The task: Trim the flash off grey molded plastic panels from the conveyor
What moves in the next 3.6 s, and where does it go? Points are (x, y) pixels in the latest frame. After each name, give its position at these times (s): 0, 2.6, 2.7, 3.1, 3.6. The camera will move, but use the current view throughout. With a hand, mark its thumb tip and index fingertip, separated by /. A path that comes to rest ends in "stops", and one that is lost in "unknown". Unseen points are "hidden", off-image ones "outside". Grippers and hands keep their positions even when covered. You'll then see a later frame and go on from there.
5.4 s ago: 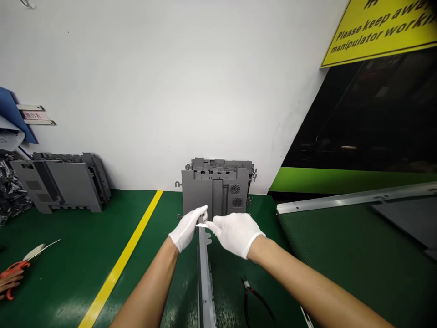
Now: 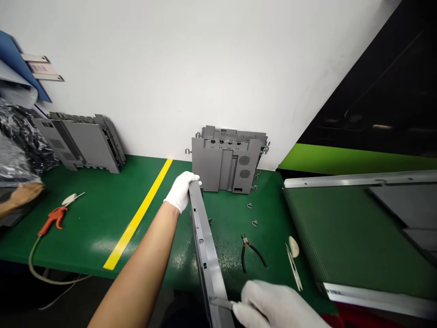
grey molded plastic panel: (207, 255) (199, 252) (198, 251) (195, 244) (196, 245)
slim trimming knife: (229, 304) (221, 202) (206, 194) (190, 185) (190, 191)
right hand: (237, 301)/(258, 322) (225, 201)/(225, 215) (209, 194)/(214, 208) (187, 182)/(204, 191) (186, 191)/(206, 193)

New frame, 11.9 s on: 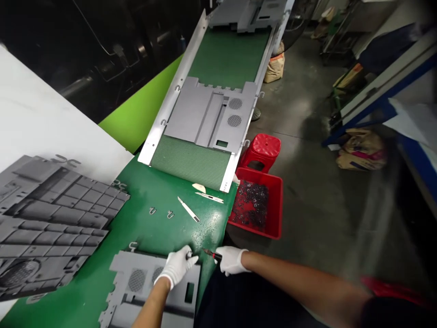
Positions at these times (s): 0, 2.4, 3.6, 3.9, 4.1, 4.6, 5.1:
grey molded plastic panel: (150, 296) outside outside (140, 318) (140, 318) (155, 311) outside
red and black cutting pliers: (215, 256) (205, 262) (204, 259) (215, 263) (217, 260) (210, 262) (170, 265)
small grey plastic hook: (192, 256) (191, 257) (189, 256) (216, 226) hidden hidden hidden
small grey plastic hook: (132, 246) (132, 246) (132, 246) (132, 246) (134, 247) (139, 249) (143, 252)
left hand: (197, 260)/(191, 263) (193, 247)/(189, 263) (189, 248)/(187, 257) (207, 227)/(207, 221) (165, 223)/(157, 223) (156, 242)/(153, 248) (148, 245)/(149, 255)
right hand: (227, 274)/(219, 269) (214, 271)/(212, 264) (211, 264)/(212, 261) (216, 269)/(220, 266) (219, 268)/(223, 266) (211, 271)/(216, 268) (166, 273)/(180, 270)

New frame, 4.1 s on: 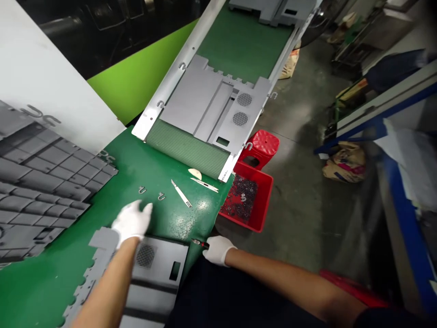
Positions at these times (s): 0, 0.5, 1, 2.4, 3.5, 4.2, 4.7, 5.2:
grey molded plastic panel: (133, 290) (135, 290) (107, 320) (102, 326) outside (110, 321) (127, 283) hidden
red and black cutting pliers: (203, 245) (196, 246) (155, 246) (138, 241) (139, 240) (162, 232) (212, 229) (203, 229)
small grey plastic hook: (116, 227) (121, 229) (127, 230) (124, 231) (122, 232) (116, 224) hidden hidden
left hand: (154, 203)/(144, 202) (141, 222)/(137, 227) (132, 224)/(132, 234) (132, 225)/(133, 232) (131, 224)/(132, 232) (124, 217)/(127, 224) (157, 285)/(160, 270) unknown
right hand: (204, 252)/(208, 250) (197, 254)/(201, 252) (150, 253)/(164, 251) (128, 248)/(149, 246) (128, 243)/(149, 245) (159, 233)/(171, 243) (210, 227)/(213, 245) (201, 227)/(206, 246)

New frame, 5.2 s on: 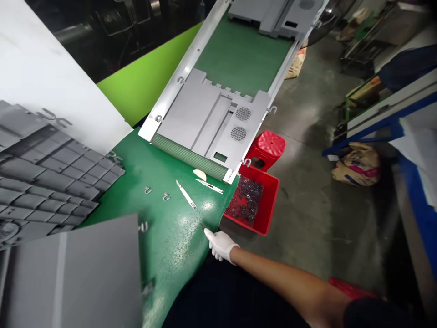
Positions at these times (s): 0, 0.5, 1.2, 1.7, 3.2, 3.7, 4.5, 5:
grey molded plastic panel: hidden hidden (119, 307) (119, 307) (118, 306) (111, 309) (114, 289) (138, 295)
red and black cutting pliers: (207, 231) (199, 248) (181, 243) (180, 242) (178, 241) (175, 241) (201, 244) (205, 246)
small grey plastic hook: hidden hidden (171, 234) (172, 235) (171, 234) (169, 235) (188, 201) hidden
right hand: (205, 228)/(210, 247) (195, 247)/(209, 254) (176, 248)/(190, 249) (176, 249)/(190, 248) (172, 248)/(188, 248) (169, 249)/(185, 247) (198, 240)/(207, 261) (199, 249)/(209, 258)

